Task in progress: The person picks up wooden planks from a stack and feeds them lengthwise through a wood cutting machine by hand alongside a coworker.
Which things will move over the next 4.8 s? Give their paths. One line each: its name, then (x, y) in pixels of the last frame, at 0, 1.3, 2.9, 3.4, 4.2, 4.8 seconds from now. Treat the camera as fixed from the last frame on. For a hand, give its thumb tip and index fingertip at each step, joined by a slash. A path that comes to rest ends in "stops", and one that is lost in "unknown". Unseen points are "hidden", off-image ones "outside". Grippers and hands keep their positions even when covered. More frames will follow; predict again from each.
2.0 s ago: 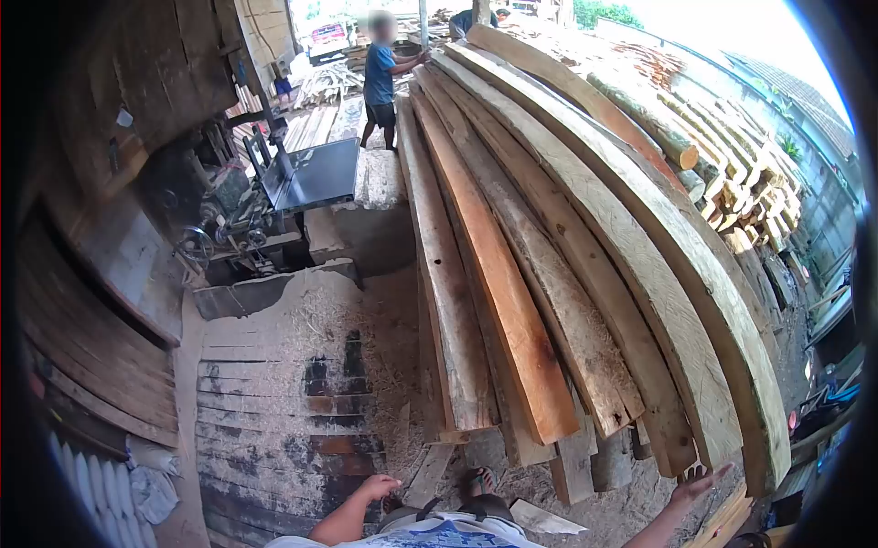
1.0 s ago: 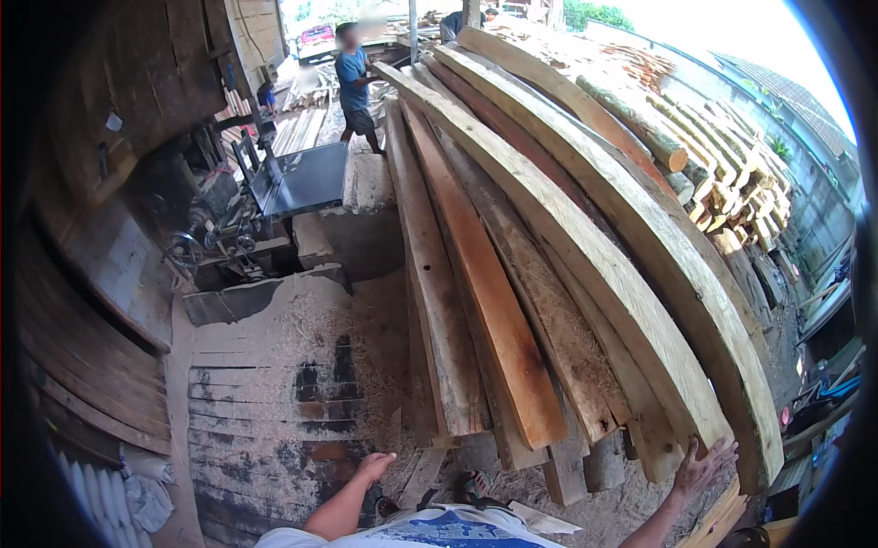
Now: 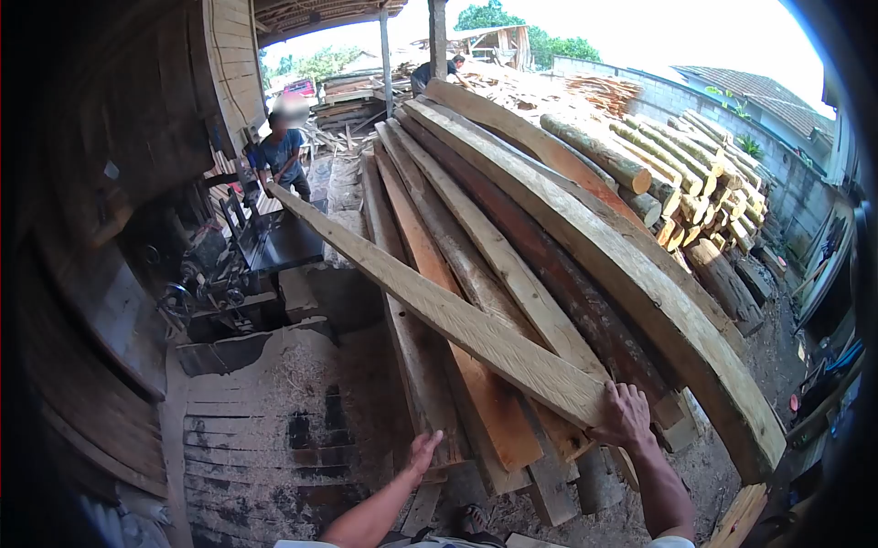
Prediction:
long pale wooden plank: (446, 314) (292, 297) (299, 256) (308, 338) (263, 395) (277, 524)
left hand: (440, 433)/(433, 434) (252, 402)/(256, 412) (230, 299)/(229, 286) (248, 403)/(251, 397) (242, 540)/(244, 523) unknown
right hand: (595, 433)/(611, 385) (303, 446)/(326, 446) (292, 369)/(312, 368) (290, 413)/(313, 411) (237, 507)/(247, 501) outside

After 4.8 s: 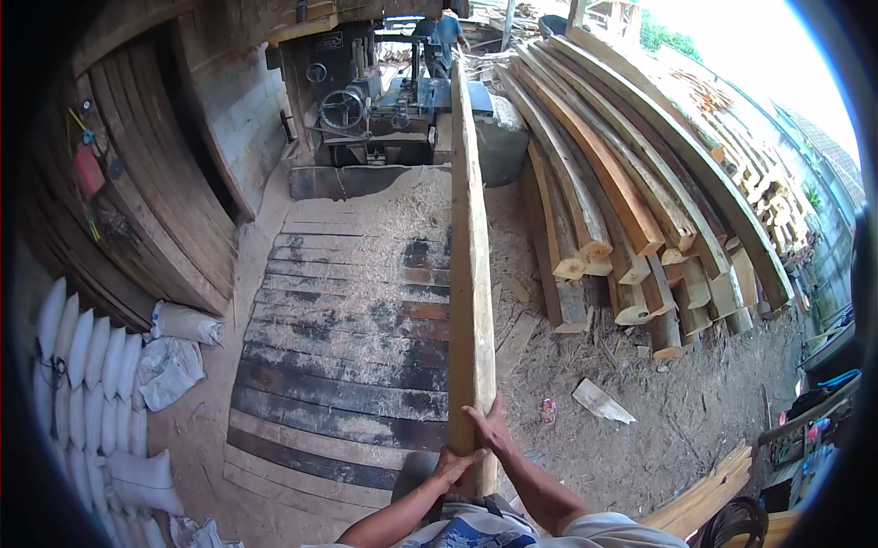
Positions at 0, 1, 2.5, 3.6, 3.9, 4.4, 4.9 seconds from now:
long pale wooden plank: (471, 260) (446, 533) outside (410, 451) (409, 407) (414, 299) (424, 214)
left hand: (483, 455)/(466, 450) outside outside outside outside (398, 518)/(408, 516) (406, 408)/(411, 413)
right hand: (466, 411)/(494, 395) outside outside outside (416, 541)/(419, 526) (416, 440)/(419, 428) (423, 319)/(427, 315)

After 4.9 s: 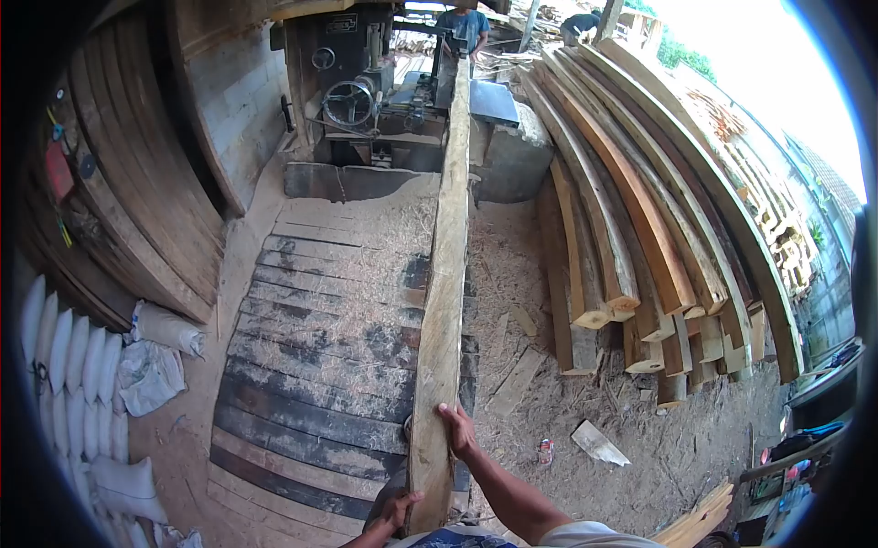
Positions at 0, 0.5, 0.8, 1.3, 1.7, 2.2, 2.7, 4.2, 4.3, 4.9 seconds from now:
long pale wooden plank: (447, 267) (454, 169) (457, 125) (459, 91) (459, 77) (460, 70) (459, 69) (459, 78) (463, 86) (489, 134)
left hand: (418, 496)/(419, 492) (432, 342)/(436, 349) (441, 259)/(443, 275) (449, 173)/(450, 189) (452, 133)/(454, 147) (457, 108)/(460, 119) (450, 107)/(451, 117) (410, 114)/(411, 123) stops
right hand: (443, 407)/(444, 392) (453, 263)/(453, 264) (459, 202)/(456, 209) (461, 145)/(460, 153) (463, 120)/(460, 128) (464, 116)/(467, 122) (466, 94)/(465, 100) (462, 98)/(473, 93) (460, 104)/(473, 95) (480, 189)/(503, 181)

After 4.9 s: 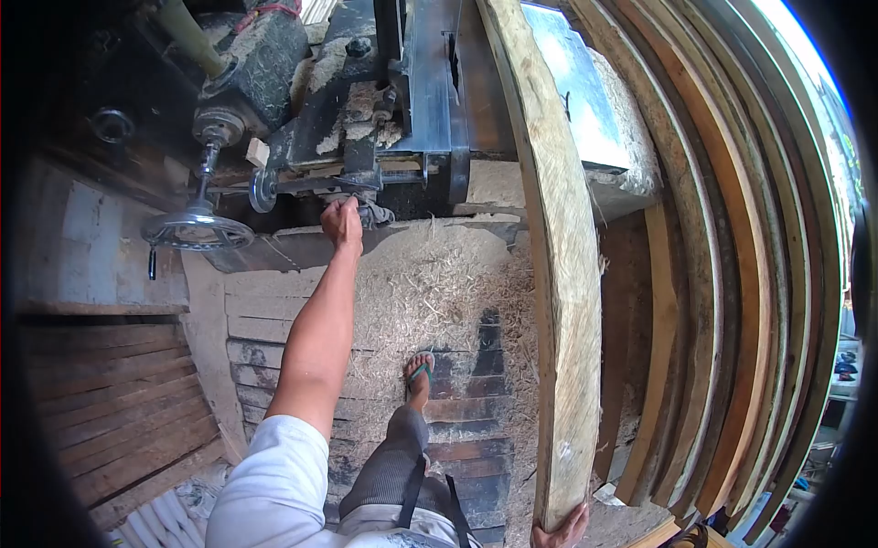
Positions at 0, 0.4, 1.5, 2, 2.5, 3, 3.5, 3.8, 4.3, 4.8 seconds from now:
long pale wooden plank: (560, 205) (570, 201) outside outside outside outside outside outside outside outside
left hand: (351, 199)/(354, 209) (377, 175)/(351, 173) outside outside outside outside outside outside outside outside
right hand: (539, 522)/(583, 503) (539, 547)/(580, 528) outside outside outside outside outside outside outside outside

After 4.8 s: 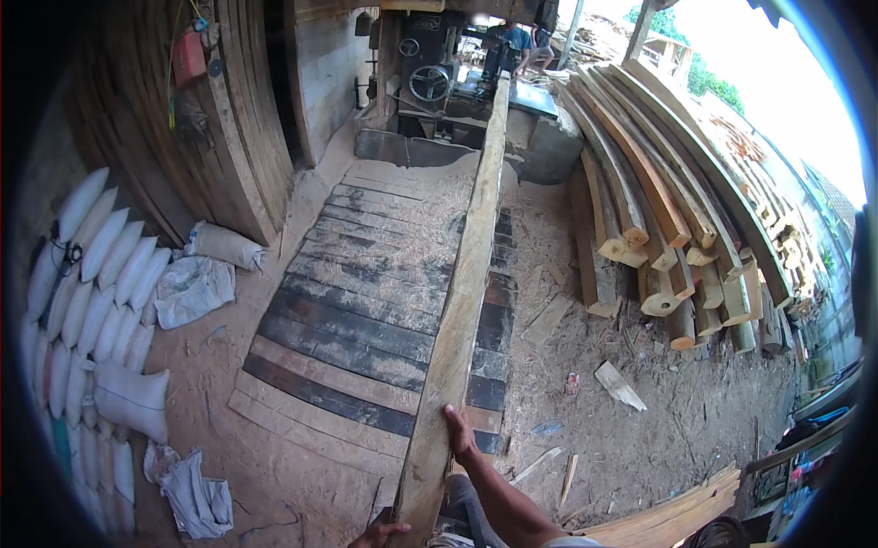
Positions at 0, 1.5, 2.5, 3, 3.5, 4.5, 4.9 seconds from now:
long pale wooden plank: (471, 267) (499, 106) (503, 84) (504, 81) (512, 73) (512, 73) (527, 87)
left hand: (410, 522)/(418, 506) (490, 151)/(487, 165) (499, 102)/(500, 109) (499, 99)/(499, 104) (486, 136)/(480, 141) (487, 171)/(482, 175) (481, 192)/(475, 197)
right hand: (448, 407)/(450, 397) (499, 134)/(497, 142) (507, 109)/(508, 111) (507, 94)/(507, 98) (542, 158)/(543, 165) (535, 110)/(543, 113) (516, 111)/(531, 107)

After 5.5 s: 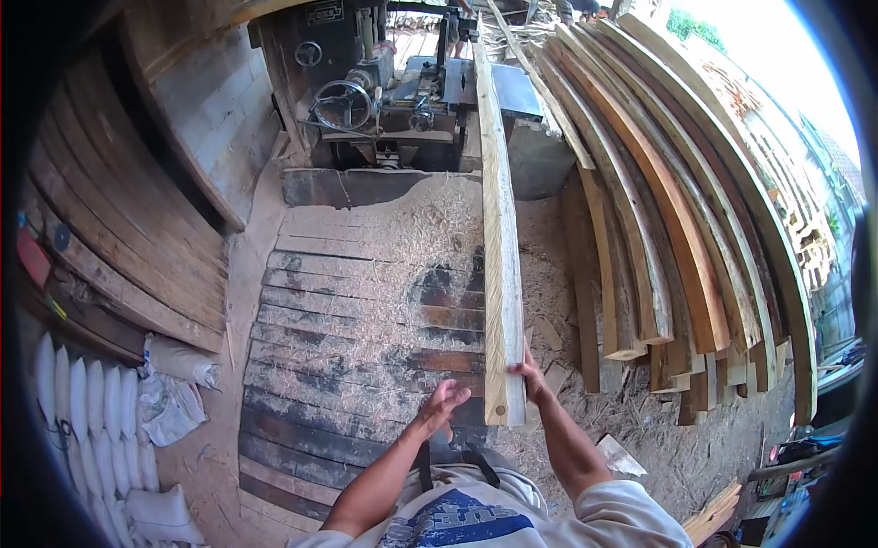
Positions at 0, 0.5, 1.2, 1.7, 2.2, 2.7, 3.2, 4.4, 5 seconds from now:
long pale wooden plank: (499, 219) (497, 436) outside outside outside outside outside (443, 198) (450, 109)
left hand: (466, 396)/(454, 386) outside outside unknown
right hand: (510, 367)/(517, 337) outside/(488, 537) outside outside outside outside outside (444, 336)/(440, 333) (453, 181)/(451, 185)

